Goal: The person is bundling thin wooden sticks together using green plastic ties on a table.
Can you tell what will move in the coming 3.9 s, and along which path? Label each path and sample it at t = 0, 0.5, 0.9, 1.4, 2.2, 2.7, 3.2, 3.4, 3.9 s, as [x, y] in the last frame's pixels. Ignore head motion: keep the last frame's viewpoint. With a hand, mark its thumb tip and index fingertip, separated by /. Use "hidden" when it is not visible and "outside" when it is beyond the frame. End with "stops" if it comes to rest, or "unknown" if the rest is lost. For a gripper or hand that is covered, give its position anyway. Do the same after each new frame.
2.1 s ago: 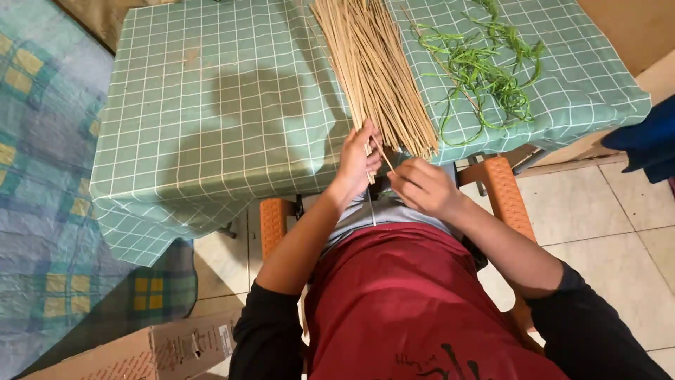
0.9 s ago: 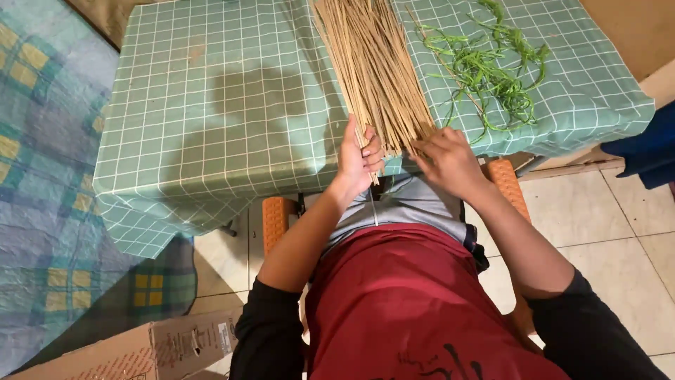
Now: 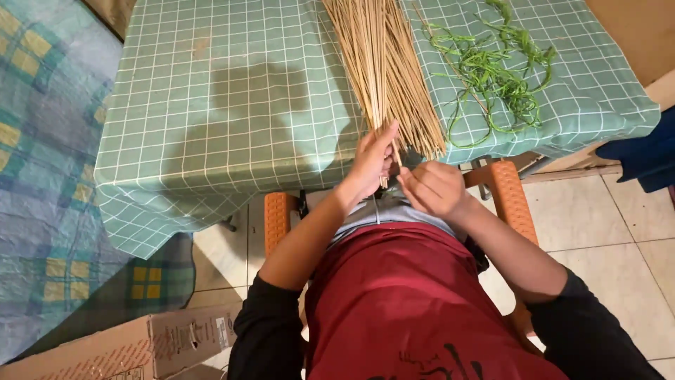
bundle of thin wooden sticks: [374, 93] [364, 89] [362, 88] [364, 86] [344, 78] [350, 79] [359, 83] stops
thin wooden stick: [380, 90] [352, 89] hidden hidden hidden hidden hidden hidden hidden
thin wooden stick: hidden hidden hidden hidden hidden [387, 81] [362, 86] [347, 85] hidden
left hand: [393, 121]/[400, 137] [384, 119]/[388, 140] [362, 113]/[381, 135] [361, 118]/[381, 141] [346, 110]/[368, 131] [371, 112]/[382, 126] [378, 122]/[380, 133] [377, 122]/[379, 136] [356, 108]/[376, 127]
right hand: [404, 175]/[404, 177] [389, 185]/[389, 177] [392, 182]/[396, 177] [389, 186]/[401, 173] [411, 157]/[412, 152] [419, 168]/[417, 168] [387, 184]/[385, 178] [392, 181]/[386, 177] [399, 165]/[399, 141]

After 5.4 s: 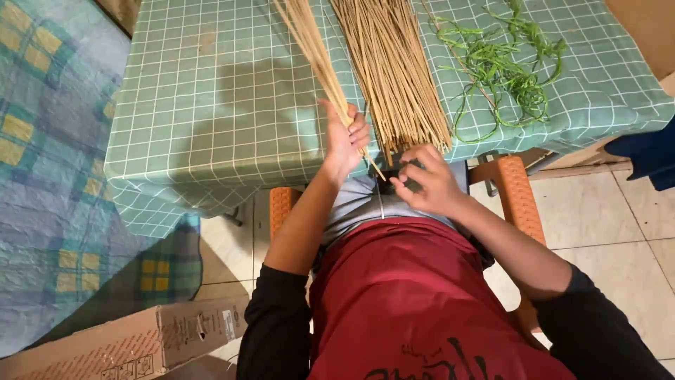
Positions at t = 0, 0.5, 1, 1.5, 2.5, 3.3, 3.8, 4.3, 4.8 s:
bundle of thin wooden sticks: [327, 79] [320, 83] [322, 80] [323, 80] [347, 78] [356, 78] [357, 74] stops
thin wooden stick: hidden hidden hidden hidden hidden hidden [394, 84] [337, 93] [336, 80]
left hand: [318, 100]/[351, 116] [313, 102]/[344, 118] [321, 103]/[351, 120] [324, 103]/[353, 120] [339, 99]/[363, 122] [339, 100]/[369, 121] [351, 98]/[379, 117] [384, 114]/[380, 128] [375, 104]/[376, 131]
right hand: [393, 181]/[402, 179] [392, 185]/[395, 182] [392, 185]/[392, 172] [386, 184]/[385, 168] [412, 157]/[412, 141] [441, 140]/[437, 144] [415, 193]/[408, 179] [386, 178]/[376, 176] [401, 162]/[399, 149]

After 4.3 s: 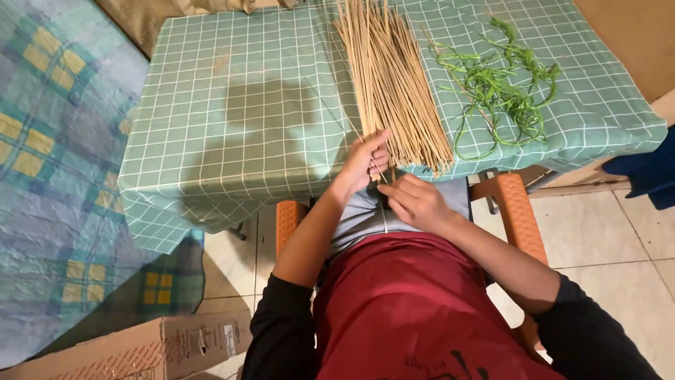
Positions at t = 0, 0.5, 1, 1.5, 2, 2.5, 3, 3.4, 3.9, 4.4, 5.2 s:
bundle of thin wooden sticks: [365, 93] [360, 91] [361, 96] [361, 97] [360, 99] [357, 100] [343, 101] [348, 103] [354, 101] [359, 95] [362, 94]
thin wooden stick: hidden hidden hidden [411, 96] [393, 104] [352, 110] hidden hidden hidden hidden hidden
left hand: [387, 130]/[382, 144] [378, 121]/[379, 146] [350, 117]/[376, 135] [353, 117]/[377, 135] [355, 116]/[379, 134] [378, 121]/[378, 133] [338, 116]/[364, 131] [344, 118]/[369, 135] [348, 119]/[373, 137] [334, 115]/[372, 132] [344, 113]/[375, 131]
right hand: [389, 191]/[379, 189] [403, 176]/[402, 164] [415, 166]/[413, 161] [435, 160]/[435, 147] [418, 172]/[417, 160] [392, 185]/[397, 181] [385, 201]/[384, 189] [391, 194]/[393, 189] [390, 191]/[393, 184] [435, 160]/[452, 159] [417, 178]/[420, 182]

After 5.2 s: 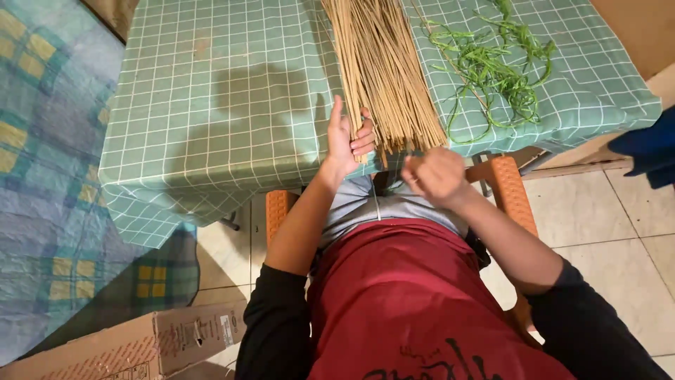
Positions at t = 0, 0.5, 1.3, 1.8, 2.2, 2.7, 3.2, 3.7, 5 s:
thin wooden stick: [387, 90] [361, 96] [345, 100] hidden hidden hidden hidden hidden hidden
left hand: [332, 98]/[365, 115] [371, 106]/[373, 118] [330, 99]/[357, 119] [339, 100]/[364, 121] [336, 99]/[359, 121] [338, 97]/[358, 123] [338, 97]/[357, 123] [339, 98]/[357, 123] [354, 100]/[361, 126]
right hand: [409, 164]/[412, 168] [377, 180]/[386, 186] [378, 184]/[383, 188] [378, 166]/[379, 167] [383, 176]/[383, 177] [391, 157]/[399, 158] [399, 162]/[400, 170] [437, 136]/[450, 147] [445, 130]/[445, 140]

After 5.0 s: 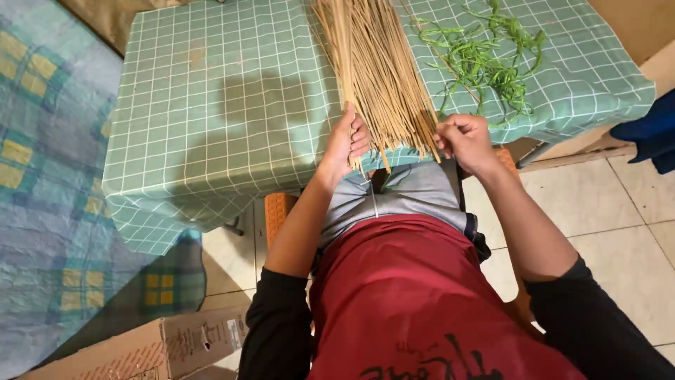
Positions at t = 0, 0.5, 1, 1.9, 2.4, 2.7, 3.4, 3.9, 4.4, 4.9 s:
bundle of thin wooden sticks: [346, 76] [355, 82] [353, 83] [318, 86] [319, 86] [337, 86] [361, 90] [359, 90] [364, 89] [437, 85]
thin wooden stick: [411, 90] [394, 83] [372, 93] hidden hidden hidden hidden hidden hidden hidden
left hand: [345, 103]/[354, 128] [356, 104]/[363, 129] [360, 106]/[371, 133] [346, 103]/[355, 126] [346, 104]/[359, 128] [343, 107]/[364, 129] [357, 117]/[385, 140] [358, 115]/[384, 138] [355, 116]/[385, 139] [414, 153]/[423, 186]
right hand: [438, 127]/[438, 137] [415, 145]/[418, 157] [404, 164]/[412, 174] [383, 181]/[390, 178] [387, 177]/[395, 176] [387, 174]/[402, 178] [390, 178]/[409, 173] [384, 187]/[405, 174] [391, 172]/[407, 168] [442, 91]/[414, 95]

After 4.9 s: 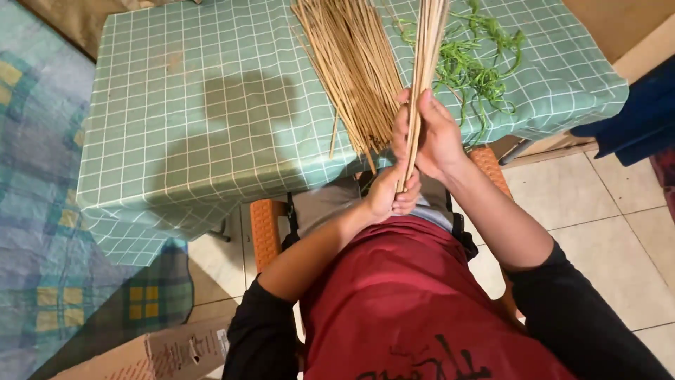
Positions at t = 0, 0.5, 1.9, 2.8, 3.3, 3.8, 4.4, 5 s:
bundle of thin wooden sticks: [421, 84] [418, 85] [348, 84] [336, 88] [330, 91] [339, 93] [342, 93] [343, 90]
left hand: [401, 153]/[411, 185] [393, 144]/[414, 178] [357, 115]/[382, 131] [357, 114]/[367, 133] [320, 112]/[352, 144] [329, 117]/[361, 148] [332, 114]/[360, 146] [335, 116]/[360, 148]
right hand: [426, 91]/[399, 94] [422, 94]/[401, 107] [385, 161]/[382, 170] [371, 175]/[386, 187] [369, 191]/[385, 187] [378, 202]/[389, 179] [373, 181]/[385, 184] [396, 139]/[411, 148]

